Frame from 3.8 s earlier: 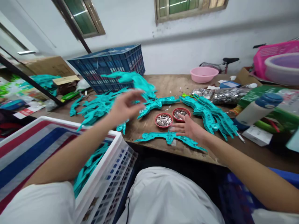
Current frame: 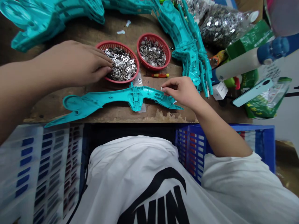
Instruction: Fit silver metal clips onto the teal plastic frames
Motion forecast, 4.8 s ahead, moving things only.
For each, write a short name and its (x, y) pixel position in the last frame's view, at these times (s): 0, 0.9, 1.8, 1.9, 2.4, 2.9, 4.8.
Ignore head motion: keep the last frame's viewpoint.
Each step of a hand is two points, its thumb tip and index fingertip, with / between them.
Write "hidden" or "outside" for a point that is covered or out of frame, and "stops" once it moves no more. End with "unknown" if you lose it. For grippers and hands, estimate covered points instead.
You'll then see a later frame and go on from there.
left hand: (108, 67)/(110, 68) (119, 70)/(118, 65) (117, 66)/(116, 64) (115, 64)/(113, 63) (113, 60)/(117, 56) (153, 104)/(161, 94) (126, 112)/(132, 106)
right hand: (160, 90)/(158, 90) (159, 92)/(157, 91) (160, 95)/(157, 94) (160, 95)/(157, 94) (158, 94)/(157, 95) (155, 90)/(142, 81) (160, 77)/(152, 75)

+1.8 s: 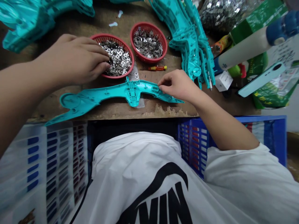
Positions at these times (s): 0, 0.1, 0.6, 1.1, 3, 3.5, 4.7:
teal plastic frame: (133, 92) (132, 92) (133, 92) (137, 93) (132, 90) (131, 90) (125, 93)
small red and yellow screwdriver: (158, 68) (158, 68) (158, 68) hidden (152, 68) (157, 83) (151, 88)
left hand: (110, 60)/(111, 60) (108, 58)/(108, 59) (106, 54)/(111, 50) (146, 96)/(156, 85) (125, 109)/(130, 103) (132, 102)/(130, 100) (137, 90)/(137, 83)
right hand: (158, 89)/(155, 88) (158, 89)/(155, 89) (157, 89)/(155, 90) (149, 82)/(137, 74) (157, 70)/(149, 69) (150, 86)/(148, 81) (146, 93)/(142, 88)

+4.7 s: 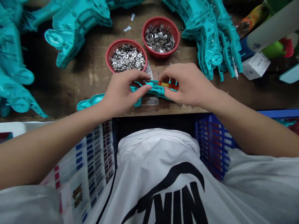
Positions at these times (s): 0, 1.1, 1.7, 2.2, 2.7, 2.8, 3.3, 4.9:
small red and yellow screwdriver: (164, 85) (165, 82) (160, 89) (165, 90) (169, 91) (169, 92) hidden hidden
left hand: (151, 87)/(151, 81) (149, 103)/(157, 93) (146, 101)/(158, 94) (147, 104)/(157, 93) (146, 103)/(159, 92) (146, 101)/(160, 91) (146, 102)/(158, 85) (147, 100)/(155, 85)
right hand: (160, 90)/(156, 85) (159, 82)/(155, 82) (157, 83)/(151, 82) (162, 87)/(157, 86) (165, 88)/(163, 89) (166, 86)/(164, 87) (168, 89)/(166, 92) (170, 95)/(163, 90)

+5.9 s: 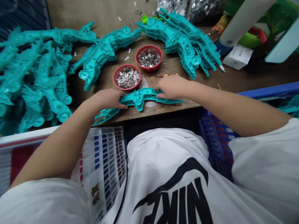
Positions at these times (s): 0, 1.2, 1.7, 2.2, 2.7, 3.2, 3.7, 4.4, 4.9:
teal plastic frame: hidden hidden (56, 100) outside (140, 75) (145, 97) stops
silver metal clip: hidden hidden hidden hidden hidden hidden hidden (157, 63) (163, 84)
right hand: (159, 96)/(155, 91) (165, 99)/(155, 87) (168, 101)/(158, 95) (158, 89)/(154, 80) (160, 83)/(155, 70) (155, 89)/(151, 75) (156, 59)/(157, 61) (154, 62)/(156, 55) (159, 91)/(165, 86)

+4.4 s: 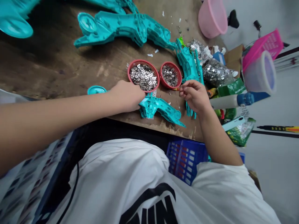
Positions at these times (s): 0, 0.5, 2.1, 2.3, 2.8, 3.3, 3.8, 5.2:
teal plastic frame: (149, 106) (148, 106) (151, 106) (151, 107) (149, 107) (148, 106) (147, 106) (142, 103)
silver metal clip: (181, 91) (173, 109) hidden hidden hidden hidden hidden hidden
left hand: (137, 104)/(136, 100) (133, 106)/(132, 101) (135, 103)/(136, 103) (133, 100)/(136, 104) unknown
right hand: (180, 89)/(183, 85) (167, 112)/(172, 110) (165, 100)/(165, 91) (154, 77)/(147, 77) (150, 76)/(146, 79) (167, 98)/(163, 99) (165, 107)/(162, 110) (175, 91)/(173, 91)

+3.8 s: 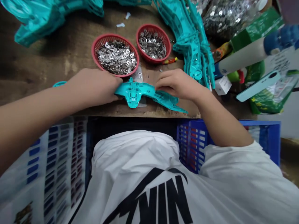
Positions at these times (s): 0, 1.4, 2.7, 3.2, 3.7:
teal plastic frame: (134, 93) (127, 91) (124, 90) (125, 89) (129, 89)
small red and yellow screwdriver: (170, 61) (166, 62) (154, 90) (164, 76) (168, 70)
left hand: (116, 96)/(111, 89) (139, 101)/(144, 93) (137, 99)/(146, 89) (136, 98)/(148, 84) (135, 99)/(144, 86)
right hand: (153, 89)/(153, 93) (167, 64)/(166, 66) (160, 94)/(156, 96) (170, 77)/(165, 68) (155, 95)/(153, 96)

